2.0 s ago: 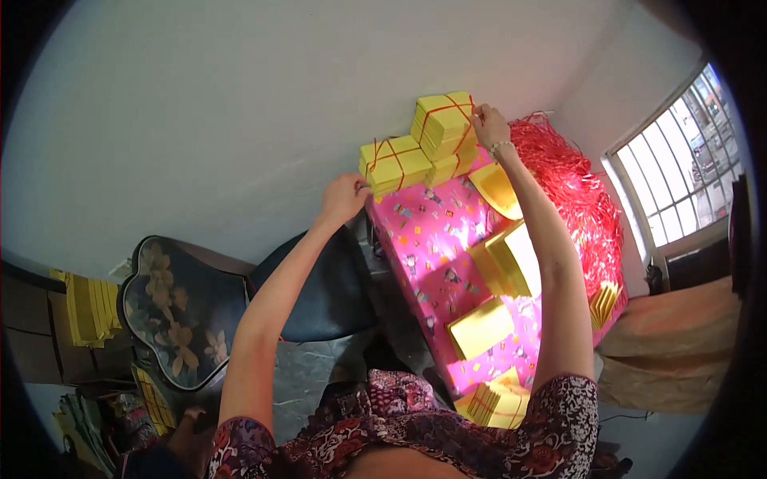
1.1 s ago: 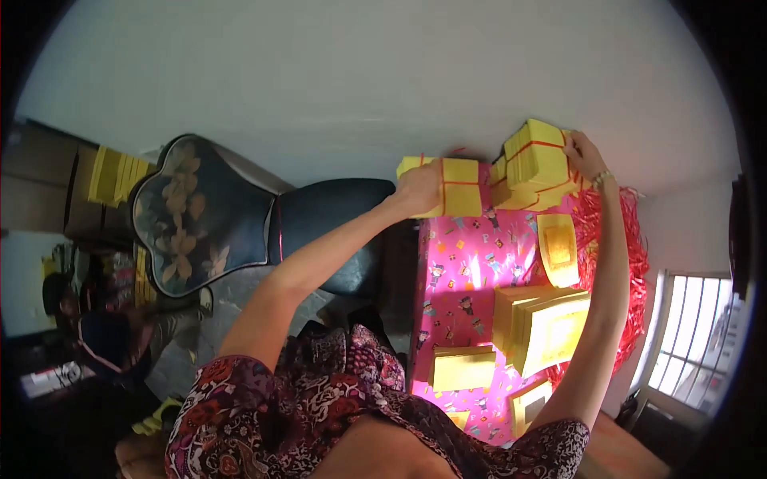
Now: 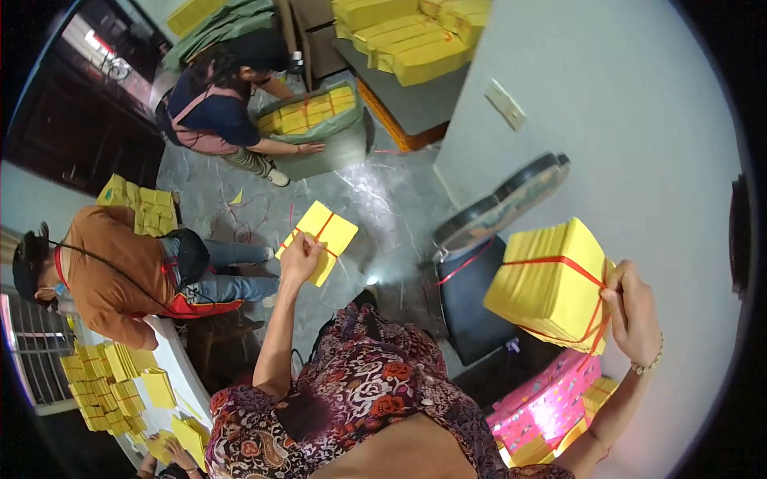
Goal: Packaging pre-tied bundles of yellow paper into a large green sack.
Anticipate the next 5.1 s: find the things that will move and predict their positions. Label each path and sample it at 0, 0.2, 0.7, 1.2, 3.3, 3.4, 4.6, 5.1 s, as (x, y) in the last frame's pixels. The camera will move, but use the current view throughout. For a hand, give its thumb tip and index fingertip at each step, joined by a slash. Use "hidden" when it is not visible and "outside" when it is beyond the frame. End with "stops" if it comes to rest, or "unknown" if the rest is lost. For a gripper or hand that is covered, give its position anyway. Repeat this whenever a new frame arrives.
yellow paper bundle tied with red ribbon: (318, 243) (300, 221) (288, 182) (283, 141) hidden hidden (282, 106) (282, 106)
yellow paper bundle tied with red ribbon: (552, 285) (431, 159) (353, 105) (333, 93) (335, 100) stops
yellow paper bundle tied with red ribbon: (601, 405) (601, 405) (601, 405) (601, 405) (601, 405) (601, 405) (608, 402) (624, 386)
left hand: (321, 244)/(310, 247) (301, 214)/(292, 220) (285, 179)/(281, 183) (282, 140)/(279, 142) (420, 170)/(421, 169) (424, 173)/(426, 172) (469, 252)/(468, 239) (449, 244)/(453, 237)
right hand: (607, 289)/(618, 289) (474, 146)/(480, 139) (354, 94)/(357, 92) (331, 87)/(332, 87) (550, 315)/(550, 313) (557, 329)/(556, 327) (618, 398)/(627, 392) (642, 390)/(634, 394)

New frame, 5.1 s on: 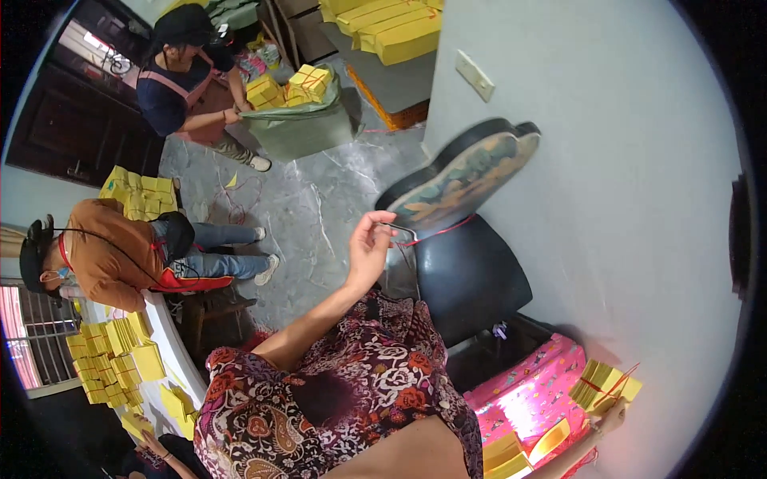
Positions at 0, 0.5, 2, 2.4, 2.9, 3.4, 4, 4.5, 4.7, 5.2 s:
yellow paper bundle tied with red ribbon: (605, 389) (468, 122) (277, 47) (279, 32) (273, 56) (267, 74) (273, 86) stops
left hand: (388, 226)/(392, 218) (275, 195)/(277, 188) (268, 110)/(268, 110) (292, 113)/(290, 113) (302, 117)/(297, 116) (304, 121)/(303, 121) (287, 132)/(280, 128) (293, 137)/(284, 138) (290, 133)/(277, 134) (296, 130)/(281, 138)
right hand: (623, 398)/(615, 400) (546, 109)/(544, 114) (291, 51)/(297, 50) (289, 35)/(295, 35) (276, 61)/(280, 62) (266, 78)/(270, 78) (279, 86)/(281, 84) (296, 122)/(292, 120) (295, 128)/(293, 126) (312, 130)/(306, 125)

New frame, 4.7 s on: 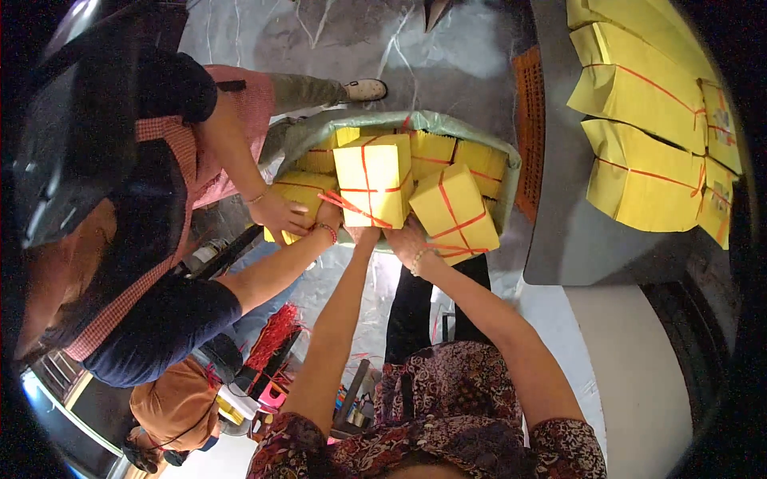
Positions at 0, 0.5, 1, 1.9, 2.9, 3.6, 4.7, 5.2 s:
left hand: (378, 208)/(355, 193) (389, 204)/(361, 193) (391, 208)/(365, 196) (387, 205)/(362, 190) (396, 207)/(364, 190) (381, 207)/(361, 191) (374, 199)/(367, 185) (396, 206)/(375, 189)
right hand: (388, 233)/(386, 217) (414, 235)/(409, 218) (415, 238)/(409, 221) (410, 243)/(403, 225) (423, 237)/(415, 219) (412, 241)/(408, 227) (402, 240)/(396, 227) (406, 242)/(397, 230)

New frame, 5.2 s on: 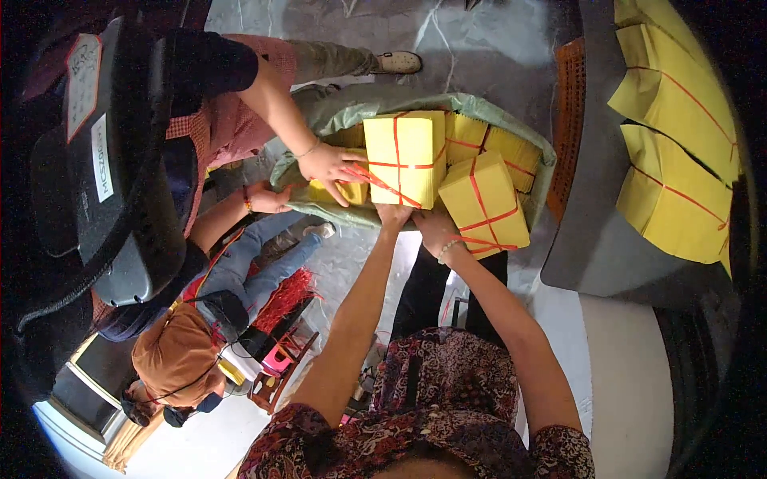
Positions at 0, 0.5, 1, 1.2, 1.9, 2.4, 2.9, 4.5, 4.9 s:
yellow paper bundle tied with red ribbon: (484, 205) (484, 205) (484, 205) (484, 205) (484, 205) (483, 205) (477, 201) (462, 205) (461, 204)
yellow paper bundle tied with red ribbon: (404, 159) (404, 159) (404, 159) (404, 159) (404, 159) (404, 159) (404, 159) (386, 152) (380, 175)
large green woven sack: (413, 164) (408, 164) (406, 164) (409, 164) (416, 173) (416, 173) (416, 173) (416, 173) (401, 177)
left hand: (417, 186)/(397, 166) (398, 187)/(379, 171) (346, 213)/(340, 196) (366, 236)/(363, 219) (423, 257)/(415, 236) (457, 236)/(452, 214) (421, 247)/(414, 227) (413, 179)/(346, 159) (415, 202)/(349, 184)
right hand: (424, 223)/(416, 211) (420, 226)/(412, 214) (421, 231)/(413, 220) (423, 229)/(417, 219) (485, 264)/(493, 248) (502, 223)/(519, 191) (505, 223)/(517, 194) (476, 218)/(498, 179) (466, 122)/(463, 122)

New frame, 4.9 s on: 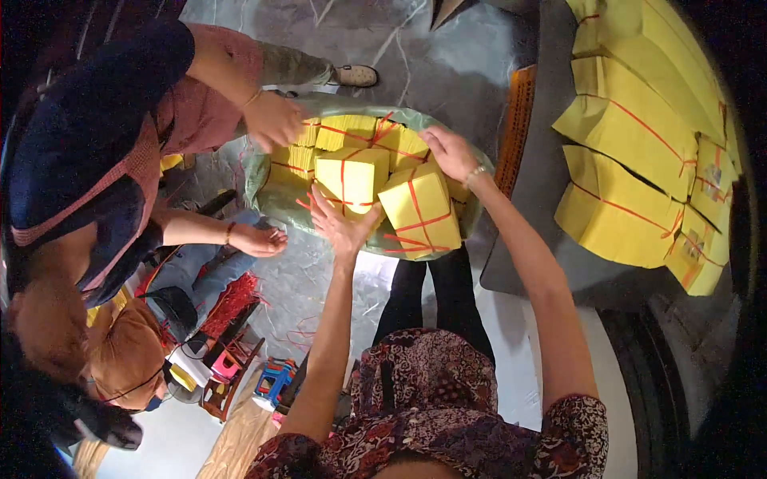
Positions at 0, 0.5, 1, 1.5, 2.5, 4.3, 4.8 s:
yellow paper bundle tied with red ribbon: (419, 211) (419, 211) (419, 211) (419, 211) (429, 215) (426, 230) (426, 230)
yellow paper bundle tied with red ribbon: (351, 180) (375, 201) stops
large green woven sack: (366, 182) (367, 175) (370, 173) (380, 178) (382, 173) (390, 175) (389, 182)
left hand: (375, 206)/(315, 187) (320, 211)/(345, 197) (295, 201)/(337, 219) (424, 207)/(463, 228) (365, 224)/(379, 217) (455, 258)/(446, 246) (446, 294)/(448, 282)
right hand: (428, 135)/(425, 135) (401, 109)/(403, 112) (412, 120)/(414, 122) (448, 140)/(441, 138) (453, 212)/(453, 202) (447, 233)/(451, 234) (444, 265)/(454, 255)

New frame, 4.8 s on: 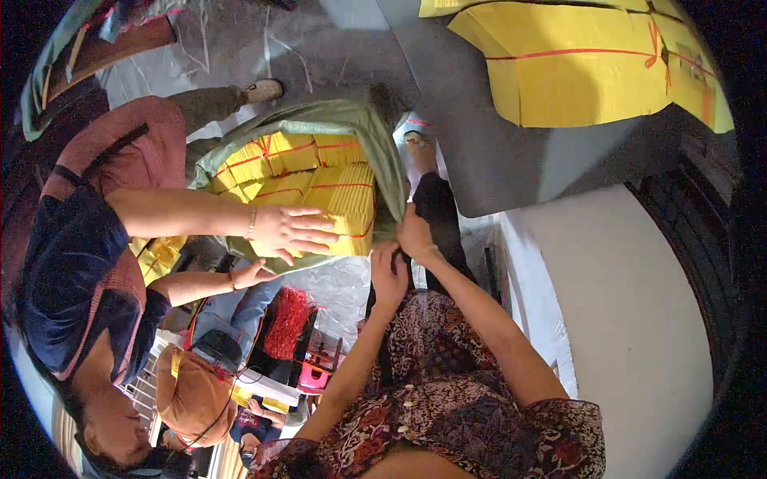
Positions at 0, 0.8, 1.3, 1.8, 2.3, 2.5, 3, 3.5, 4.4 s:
yellow paper bundle tied with red ribbon: (339, 210) (339, 210) (339, 210) (339, 210) (339, 210) (339, 210) (339, 199) (339, 191) (348, 183)
large green woven sack: (302, 180) (326, 164) (313, 172) (314, 166) (305, 173) (306, 172) (303, 169) (300, 179) (302, 173)
left hand: (400, 257)/(395, 245) (357, 120)/(362, 108) (340, 134)/(349, 115) (348, 143)/(359, 129) (339, 164)/(337, 160) (356, 197)/(353, 186) (371, 214)/(367, 190) (360, 207)/(311, 178) (378, 198)/(302, 192)
right hand: (401, 224)/(408, 207) (398, 222)/(408, 206) (365, 161)/(374, 145) (376, 142)/(383, 126) (380, 167)/(385, 142) (386, 161)/(391, 137) (388, 163)/(395, 140) (386, 213)/(389, 207) (414, 205)/(418, 197)

